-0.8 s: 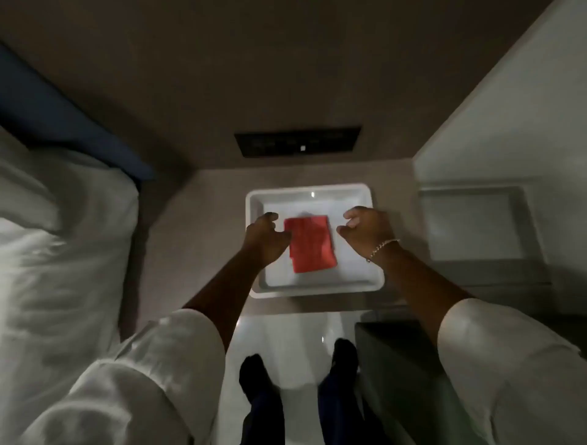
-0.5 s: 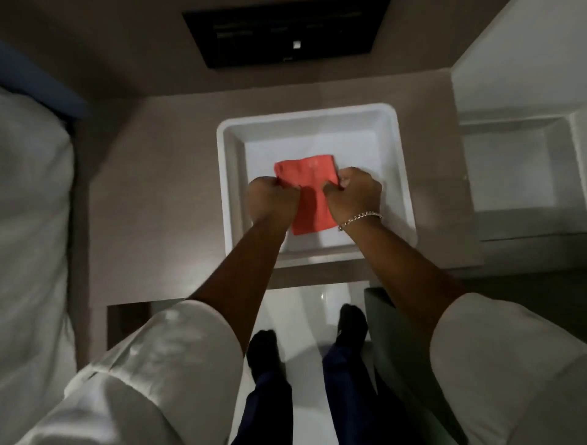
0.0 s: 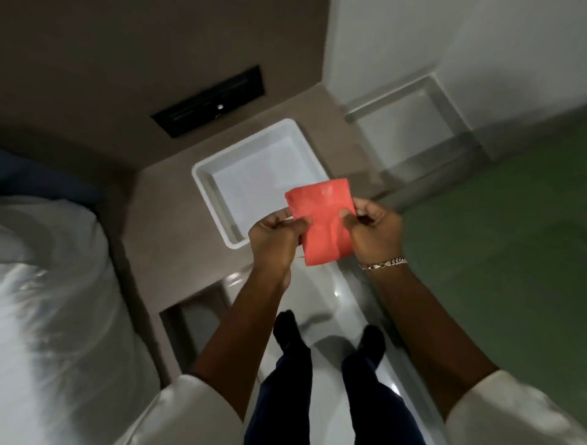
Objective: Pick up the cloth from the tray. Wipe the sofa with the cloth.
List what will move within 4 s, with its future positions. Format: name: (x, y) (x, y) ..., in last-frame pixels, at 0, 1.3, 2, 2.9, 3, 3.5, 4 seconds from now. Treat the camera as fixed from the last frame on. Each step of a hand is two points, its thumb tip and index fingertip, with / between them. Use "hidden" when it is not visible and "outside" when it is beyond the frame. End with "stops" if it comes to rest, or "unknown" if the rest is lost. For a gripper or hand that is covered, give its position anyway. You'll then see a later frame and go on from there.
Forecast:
red folded cloth: (324, 221) outside outside outside outside outside outside
left hand: (309, 223)/(304, 212) (529, 373)/(526, 335) (522, 369)/(524, 334) outside outside outside outside
right hand: (342, 214)/(341, 201) (572, 406)/(583, 383) outside outside outside outside outside

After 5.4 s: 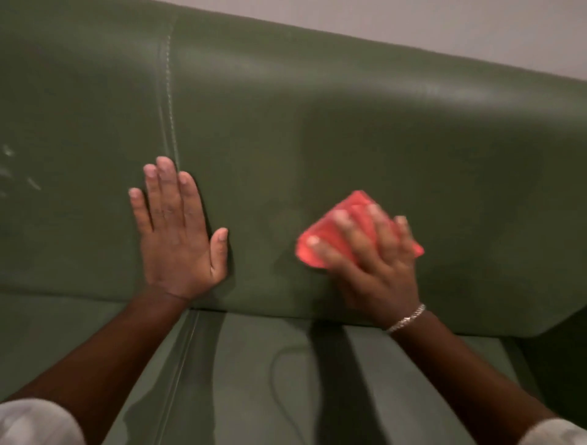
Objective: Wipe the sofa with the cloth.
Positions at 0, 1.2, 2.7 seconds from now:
red folded cloth: (356, 235) (25, 193) hidden
left hand: (220, 218)/(174, 167) (14, 267)/outside unknown
right hand: (333, 255)/(317, 227) (55, 229)/outside unknown

